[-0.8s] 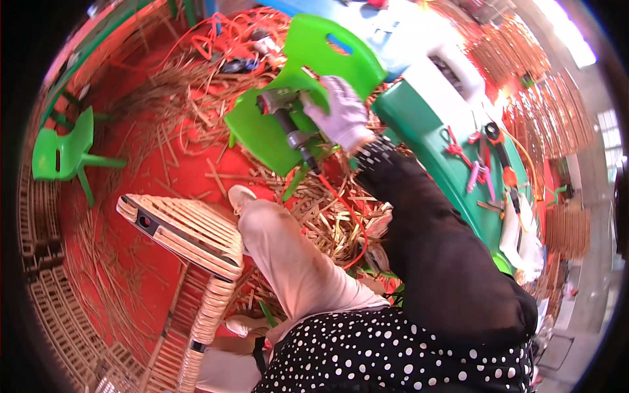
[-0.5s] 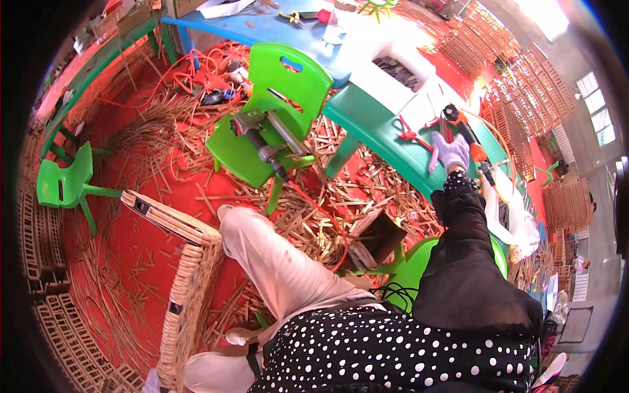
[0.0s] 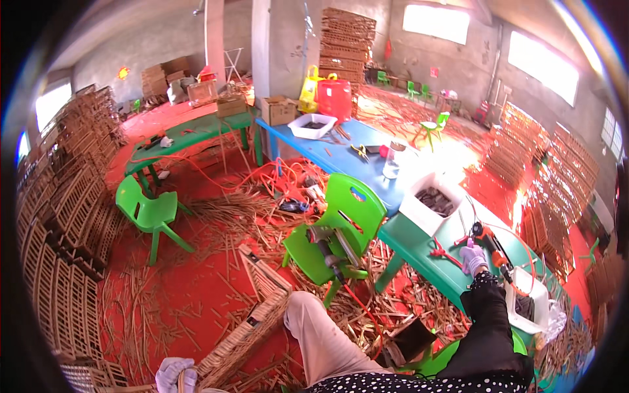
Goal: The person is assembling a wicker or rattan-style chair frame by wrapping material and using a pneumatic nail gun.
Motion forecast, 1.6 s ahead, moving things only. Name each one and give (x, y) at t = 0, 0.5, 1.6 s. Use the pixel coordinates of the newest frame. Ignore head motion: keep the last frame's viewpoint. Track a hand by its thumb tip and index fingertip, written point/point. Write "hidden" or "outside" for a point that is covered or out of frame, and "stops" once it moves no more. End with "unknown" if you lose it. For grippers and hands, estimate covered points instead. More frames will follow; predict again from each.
wicker-wrapped metal chair frame: (246, 329) (193, 377) (192, 389)
pink-handled cutters: (470, 257) (214, 348) (197, 375)
right hand: (463, 254)/(463, 256) (266, 310)/(244, 293) (235, 358)/(227, 336)

